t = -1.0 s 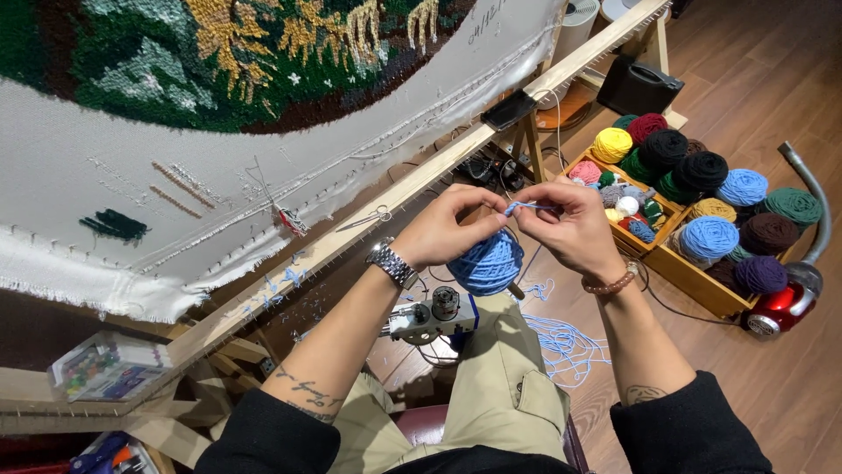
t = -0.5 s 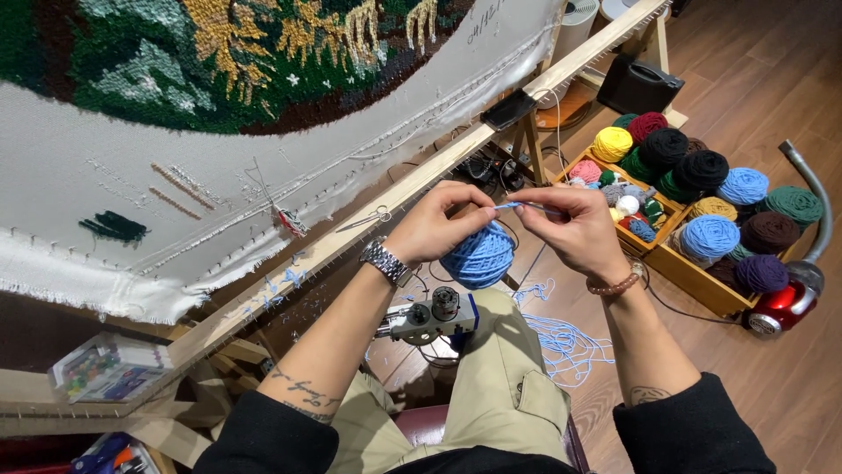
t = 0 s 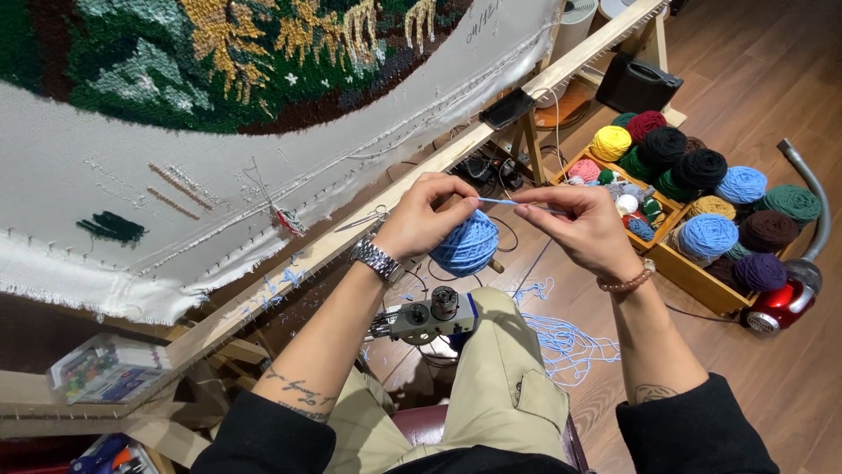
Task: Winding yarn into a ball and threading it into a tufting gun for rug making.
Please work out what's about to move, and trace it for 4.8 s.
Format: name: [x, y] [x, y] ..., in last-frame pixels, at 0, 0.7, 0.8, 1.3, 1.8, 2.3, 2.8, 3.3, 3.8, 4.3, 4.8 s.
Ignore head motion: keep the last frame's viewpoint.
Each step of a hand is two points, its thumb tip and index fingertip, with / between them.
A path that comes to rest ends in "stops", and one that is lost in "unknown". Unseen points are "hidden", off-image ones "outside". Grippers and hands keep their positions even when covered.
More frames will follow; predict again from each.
light blue yarn ball on wooden spindle: [464, 242] [468, 249] [475, 252] [481, 255] [482, 257] [473, 252] [472, 255] [478, 257] [475, 259] stops
left hand: [473, 205]/[479, 196] [480, 209]/[488, 197] [489, 214]/[494, 204] [497, 219]/[499, 210] [497, 222]/[501, 215] [494, 221]/[496, 217] [499, 229]/[496, 228] [500, 227]/[497, 224] [498, 229]/[495, 225] [494, 227]/[491, 223] [491, 227]/[487, 222]
right hand: [519, 209]/[508, 193] [522, 209]/[513, 203] [516, 211]/[508, 203] [516, 211]/[505, 204] [510, 226]/[506, 215] [510, 226]/[509, 219] [507, 230]/[509, 226] [504, 230]/[511, 227] [505, 234]/[505, 229] [502, 234]/[495, 222] [509, 227]/[501, 218]

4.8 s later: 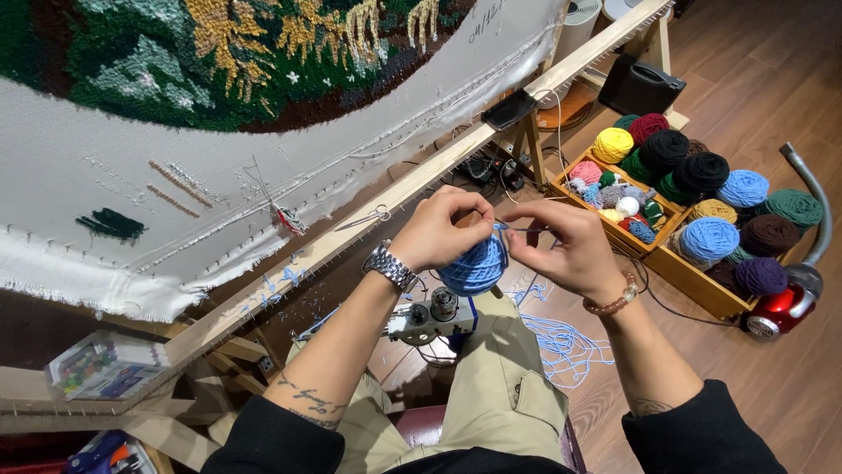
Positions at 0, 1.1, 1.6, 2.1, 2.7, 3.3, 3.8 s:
light blue yarn ball on wooden spindle: [472, 259] [478, 261] [474, 260] [434, 217] [446, 201] [418, 171] [418, 167]
left hand: [494, 228]/[489, 223] [498, 228]/[494, 225] [485, 224]/[492, 216] [403, 180]/[423, 185] [343, 197]/[351, 199] [263, 340]/[265, 320] [276, 358]/[277, 344]
right hand: [512, 229]/[504, 220] [507, 233]/[504, 223] [515, 225]/[509, 216] [510, 227]/[500, 196] [448, 175]/[449, 175] [409, 145]/[418, 151] [471, 196]/[474, 194]

